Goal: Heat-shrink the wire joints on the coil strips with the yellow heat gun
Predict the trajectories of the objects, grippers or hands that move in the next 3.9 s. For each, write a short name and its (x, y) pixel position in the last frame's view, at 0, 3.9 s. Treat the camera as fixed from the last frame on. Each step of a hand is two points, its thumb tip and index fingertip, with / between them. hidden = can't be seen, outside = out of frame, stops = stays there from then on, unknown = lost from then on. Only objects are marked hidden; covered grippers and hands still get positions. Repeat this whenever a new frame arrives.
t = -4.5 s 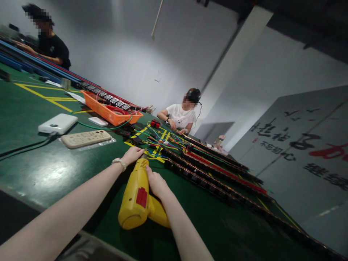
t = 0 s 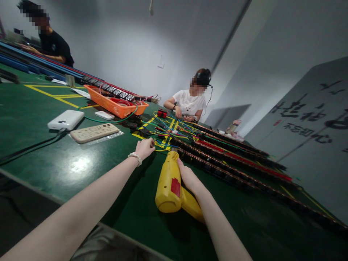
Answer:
left hand: (154, 147)/(154, 146) (153, 138)/(155, 140)

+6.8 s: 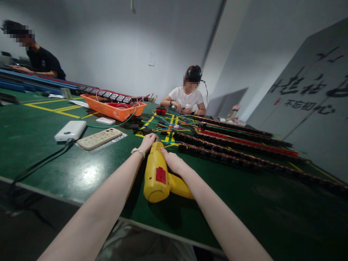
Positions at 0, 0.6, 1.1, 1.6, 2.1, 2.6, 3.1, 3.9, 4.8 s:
yellow heat gun: (158, 175) (172, 176) (180, 174) (169, 178) (157, 174) (176, 176) (185, 171) (172, 176) (179, 173)
right hand: (161, 146)/(160, 158) (174, 150)/(173, 161) (183, 151)/(181, 161) (171, 150)/(171, 162) (162, 148)/(163, 157) (179, 151)/(176, 160) (191, 149)/(189, 158) (175, 151)/(174, 161) unknown

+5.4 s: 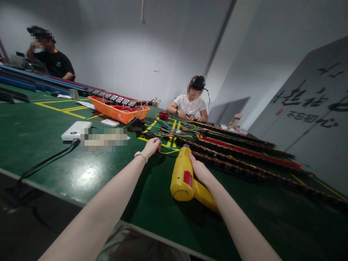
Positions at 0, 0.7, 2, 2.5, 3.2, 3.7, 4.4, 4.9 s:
yellow heat gun: (184, 177) (174, 186) (183, 180) (187, 178) (170, 183) (162, 182) (187, 179) (186, 181)
right hand: (190, 155)/(187, 165) (176, 157)/(174, 166) (188, 157)/(187, 168) (192, 156)/(191, 167) (172, 157)/(172, 166) (167, 155)/(167, 167) (191, 157)/(189, 169) (190, 157)/(188, 168)

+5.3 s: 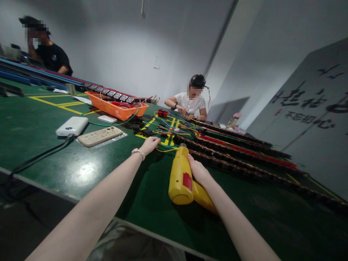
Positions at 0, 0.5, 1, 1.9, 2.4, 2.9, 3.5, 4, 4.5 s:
yellow heat gun: (182, 178) (182, 179) (182, 179) (170, 184) (158, 182) (166, 181) (174, 179) (158, 183) hidden
right hand: (188, 154)/(186, 166) (188, 154)/(186, 166) (188, 154)/(186, 164) (173, 156)/(171, 163) (162, 155)/(162, 162) unknown

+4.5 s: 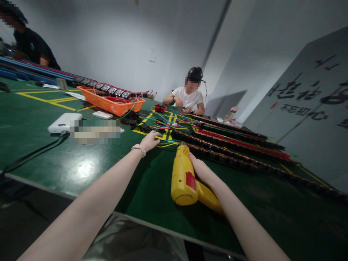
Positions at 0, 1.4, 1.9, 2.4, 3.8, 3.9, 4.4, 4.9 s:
yellow heat gun: hidden (179, 171) (165, 168) (155, 164) (180, 170) (181, 171) (181, 170) (177, 169)
yellow and green wire leads: (167, 144) (164, 143) (159, 140) (169, 143) (164, 143) stops
left hand: (159, 140)/(162, 137) (159, 131)/(159, 132) stops

